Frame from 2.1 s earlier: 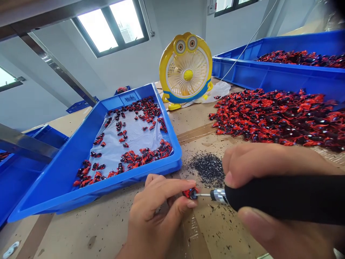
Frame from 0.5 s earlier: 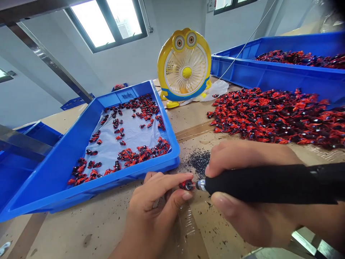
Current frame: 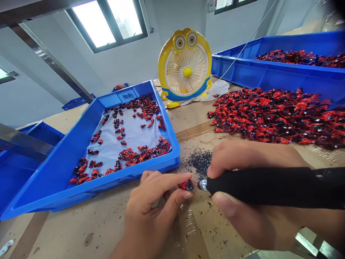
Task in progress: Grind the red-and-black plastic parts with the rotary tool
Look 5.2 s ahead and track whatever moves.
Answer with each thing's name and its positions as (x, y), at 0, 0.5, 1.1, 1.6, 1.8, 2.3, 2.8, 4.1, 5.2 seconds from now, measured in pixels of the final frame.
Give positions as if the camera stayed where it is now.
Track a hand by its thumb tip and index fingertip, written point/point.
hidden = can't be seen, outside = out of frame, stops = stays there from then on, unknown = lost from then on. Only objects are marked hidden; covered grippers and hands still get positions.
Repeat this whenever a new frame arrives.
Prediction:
black rotary tool: (259, 186) hidden hidden (274, 173) (278, 186) (276, 181) (276, 194) (264, 194) (269, 194)
red-and-black plastic part: (187, 185) (185, 186) (194, 189) (196, 188) (194, 183) (190, 184) (192, 187) stops
left hand: (186, 184)/(191, 178) (184, 184)/(187, 179) (198, 192)/(197, 189) (190, 188)/(194, 184) (184, 183)/(199, 177) (182, 185)/(197, 175) (184, 188)/(199, 177) (187, 187)/(200, 180) (187, 186)/(199, 180)
right hand: (204, 187)/(211, 180) (272, 190)/(251, 173) (199, 249)/(218, 176) (247, 186)/(245, 167) (264, 197)/(248, 179) (255, 190)/(245, 179) (235, 206)/(229, 190) (204, 204)/(211, 187) (217, 201)/(219, 189)

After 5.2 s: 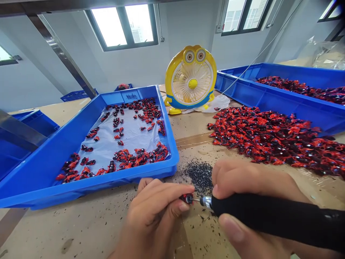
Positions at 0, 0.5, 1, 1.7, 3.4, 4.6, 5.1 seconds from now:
black rotary tool: (267, 214) (289, 219) (278, 219) (266, 220) (282, 216) (286, 190) (280, 193)
red-and-black plastic part: (187, 198) (183, 195) (185, 198) (187, 197) (183, 194) (177, 192) (181, 195)
left hand: (182, 197)/(196, 192) (182, 193)/(188, 189) (186, 197)/(193, 189) (181, 194)/(194, 190) (177, 196)/(189, 185) (177, 194)/(174, 188) (180, 196)/(176, 192)
right hand: (214, 216)/(218, 204) (244, 223)/(240, 204) unknown

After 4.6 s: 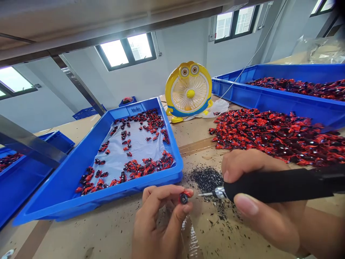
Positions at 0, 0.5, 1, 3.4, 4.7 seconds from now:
black rotary tool: (272, 186) (268, 189) (264, 192) (241, 192) hidden
red-and-black plastic part: (184, 197) (189, 199) (192, 202) hidden hidden
left hand: (184, 198)/(182, 193) (187, 201)/(184, 197) (191, 203)/(190, 199) (159, 132)/(156, 142) (150, 146)/(155, 143)

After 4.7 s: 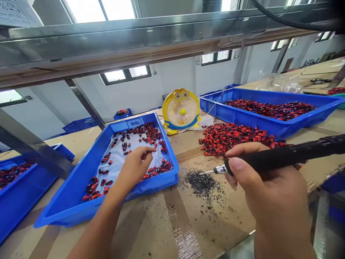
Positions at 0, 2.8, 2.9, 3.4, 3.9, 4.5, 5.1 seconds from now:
black rotary tool: (267, 160) (213, 196) (215, 196) (216, 197) (214, 195) (211, 197) (208, 193)
left hand: (153, 155)/(156, 153) (185, 209)/(183, 199) (184, 208)/(183, 200) (185, 210)/(183, 201) (185, 208)/(183, 201) (185, 206)/(184, 200) (183, 204)/(183, 199)
right hand: (225, 159)/(226, 159) (197, 197)/(198, 192) (195, 199)/(198, 193) (197, 203)/(200, 195) (194, 198)/(197, 192) (189, 198)/(194, 194) (188, 192)/(193, 193)

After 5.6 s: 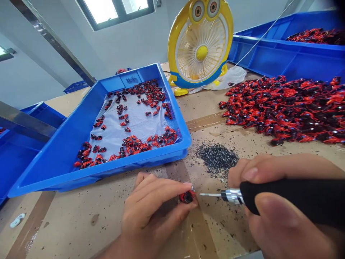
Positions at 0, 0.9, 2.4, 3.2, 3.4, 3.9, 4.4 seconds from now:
black rotary tool: (295, 201) (294, 204) (272, 212) (274, 212) (270, 213) (271, 213) (294, 214)
left hand: (195, 197)/(192, 189) (199, 203)/(194, 191) (200, 200)/(195, 193) (199, 198)/(196, 192) (199, 200)/(196, 191) (201, 203)/(197, 192) (203, 205)/(197, 194)
right hand: (253, 189)/(249, 185) (238, 188)/(240, 183) (217, 202)/(222, 193) (214, 199)/(221, 194) (214, 198)/(220, 192) (216, 197)/(221, 193) (239, 199)/(239, 194)

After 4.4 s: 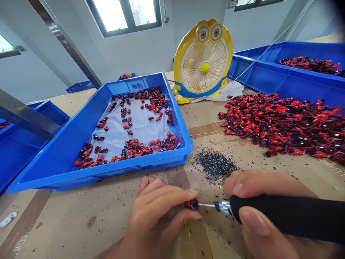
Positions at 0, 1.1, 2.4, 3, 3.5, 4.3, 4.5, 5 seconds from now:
black rotary tool: (285, 215) (278, 220) (273, 226) (272, 224) (270, 223) (271, 226) (266, 224) hidden
left hand: (204, 208)/(198, 198) (205, 212)/(199, 197) (205, 208)/(198, 197) (204, 206)/(199, 197) (202, 202)/(198, 196) (203, 203)/(197, 196) (201, 200)/(196, 195) (206, 208)/(195, 196)
right hand: (238, 201)/(237, 197) (215, 203)/(230, 191) (221, 209)/(221, 196) (222, 208)/(224, 197) (213, 215)/(217, 197) (223, 209)/(222, 196) (218, 212)/(219, 198) unknown

